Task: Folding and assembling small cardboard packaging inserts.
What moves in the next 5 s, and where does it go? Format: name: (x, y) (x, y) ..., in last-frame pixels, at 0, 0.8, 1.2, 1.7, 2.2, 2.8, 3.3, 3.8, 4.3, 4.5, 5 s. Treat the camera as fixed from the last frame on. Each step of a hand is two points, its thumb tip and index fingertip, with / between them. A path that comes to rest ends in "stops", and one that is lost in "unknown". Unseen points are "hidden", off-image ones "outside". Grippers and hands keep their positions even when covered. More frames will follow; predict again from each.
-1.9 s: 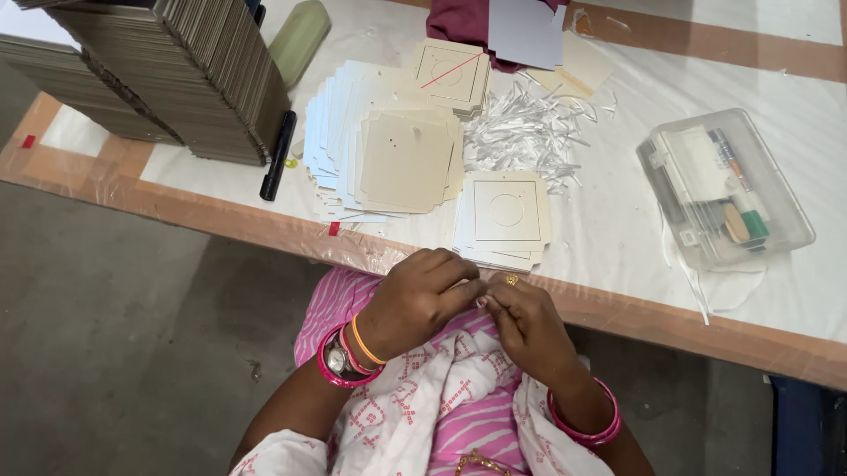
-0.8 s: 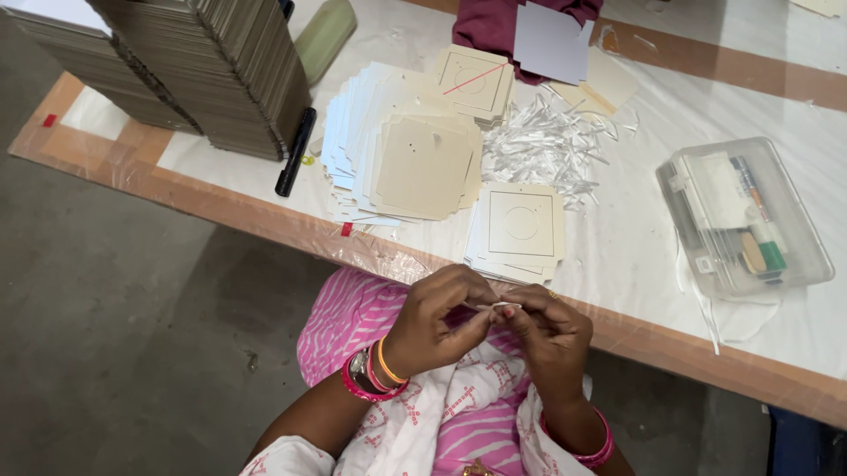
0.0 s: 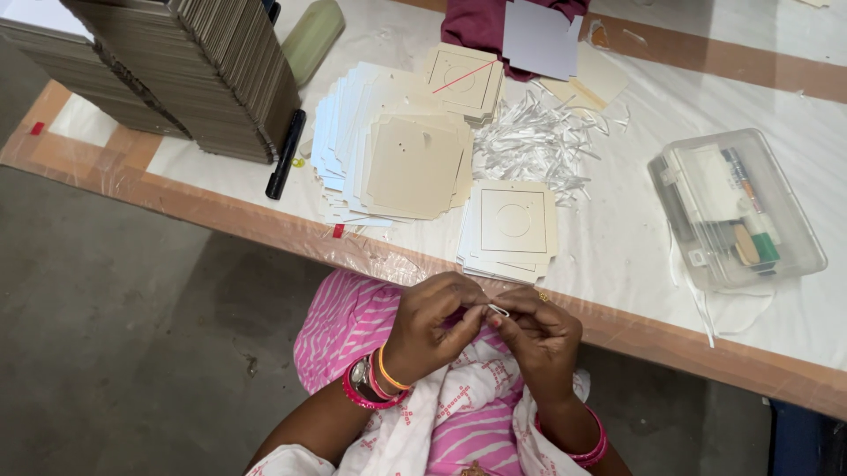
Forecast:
short white ribbon: (498, 311) (544, 308) (535, 273) (529, 291) (532, 297) (538, 303) (532, 317) (538, 314) (536, 317) (536, 315) (521, 298)
cream notched cardboard insert: (513, 221) (513, 221) (517, 235) (519, 279) (517, 284) (519, 308) (514, 311) (521, 313) (514, 315) (512, 313) (502, 303)
left hand: (480, 310)/(478, 300) (480, 271)/(495, 167) (497, 240)/(495, 219) (500, 303)/(510, 265) (504, 310)/(514, 274) (499, 334)/(523, 282) (514, 312)/(513, 306) (519, 318)/(524, 303) (520, 319)/(516, 308) (516, 317)/(510, 309) (507, 298)/(504, 293)
right hand: (497, 319)/(497, 302) (546, 312)/(544, 309) (538, 277)/(540, 273) (527, 284)/(531, 283) (528, 290)/(529, 288) (530, 296)/(537, 296) (527, 312)/(530, 310) (538, 314)/(539, 310) (536, 317)/(535, 311) (534, 317)/(529, 310) (535, 300)/(526, 294)

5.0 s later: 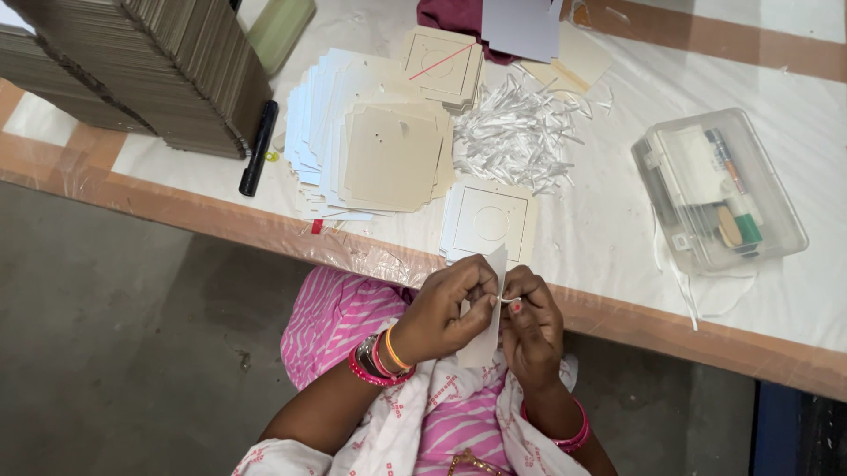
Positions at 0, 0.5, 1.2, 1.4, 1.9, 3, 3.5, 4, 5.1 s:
short white ribbon: (507, 301) (501, 285) (519, 293) (526, 294) (530, 294) (372, 115) (291, 115) (365, 110) (364, 132)
cream notched cardboard insert: (487, 307) (492, 291) (508, 301) (512, 303) (515, 303) (371, 144) (311, 152) (370, 145) (362, 161)
left hand: (492, 302)/(488, 297) (488, 282)/(491, 285) (505, 290)/(506, 287) (510, 292)/(509, 293) (517, 295)/(512, 293) (352, 122)/(335, 111) (266, 134)/(252, 116) (342, 131)/(323, 106) (386, 296)/(384, 264)
right hand: (521, 303)/(512, 296) (509, 287)/(504, 293) (521, 293)/(511, 296) (534, 295)/(520, 296) (531, 300)/(522, 299) (526, 272)/(528, 264) (405, 212)/(429, 112) (399, 204)/(409, 165) (533, 395)/(517, 376)

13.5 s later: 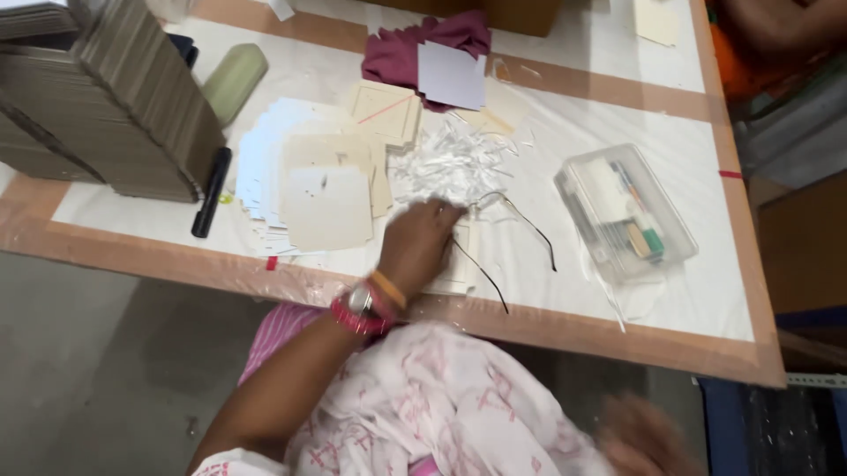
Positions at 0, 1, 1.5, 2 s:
metal-framed eyeglasses: (487, 209) (461, 330) (502, 368) (496, 387)
left hand: (447, 240)/(463, 217) (435, 351)/(445, 344) (429, 427)/(437, 408) (428, 429)/(430, 412)

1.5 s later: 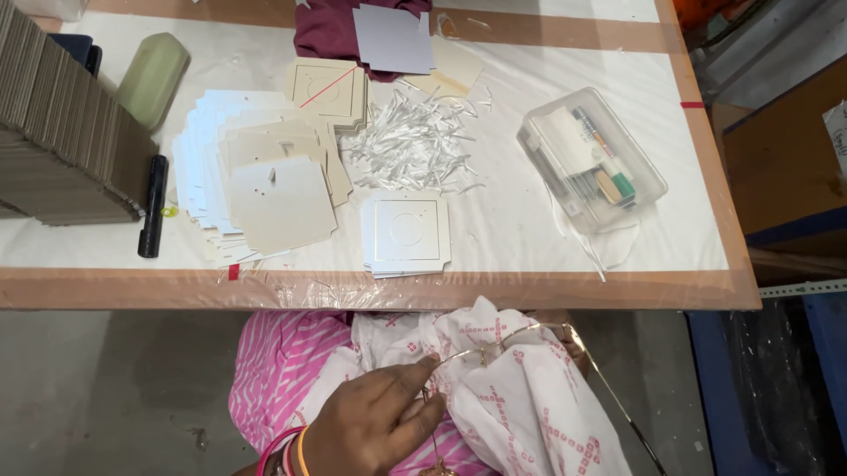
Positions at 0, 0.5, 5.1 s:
left hand: (423, 415)/(429, 396) (422, 417)/(422, 402) outside/(258, 474)

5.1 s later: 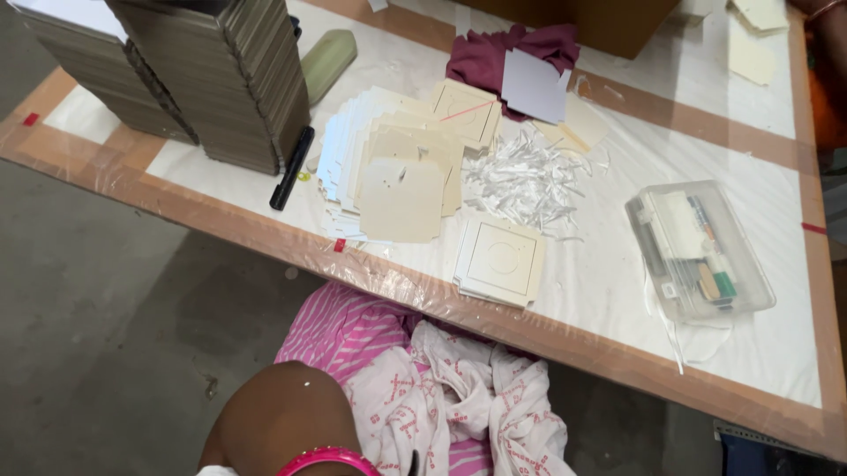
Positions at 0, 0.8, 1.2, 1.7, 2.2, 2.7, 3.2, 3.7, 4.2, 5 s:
short white ribbon: hidden hidden hidden hidden hidden (535, 285) (535, 248) (515, 266) (510, 302) (498, 337)
left hand: (351, 443)/(357, 419) (472, 303)/(482, 210) (465, 306)/(484, 208) (458, 278)/(462, 217) (429, 286)/(435, 244) (497, 314)/(491, 277) (508, 248)/(508, 250) (492, 273)/(496, 275) (487, 311)/(492, 303) (473, 330)/(484, 322)
right hand: (614, 466)/(637, 434) (515, 307)/(554, 263) (534, 280)/(549, 253) (538, 218)/(533, 206) (535, 209)/(533, 203) (548, 270)/(543, 266) (548, 237)/(549, 228) (528, 269)/(521, 263) (526, 312)/(521, 296) (522, 336)/(509, 332)

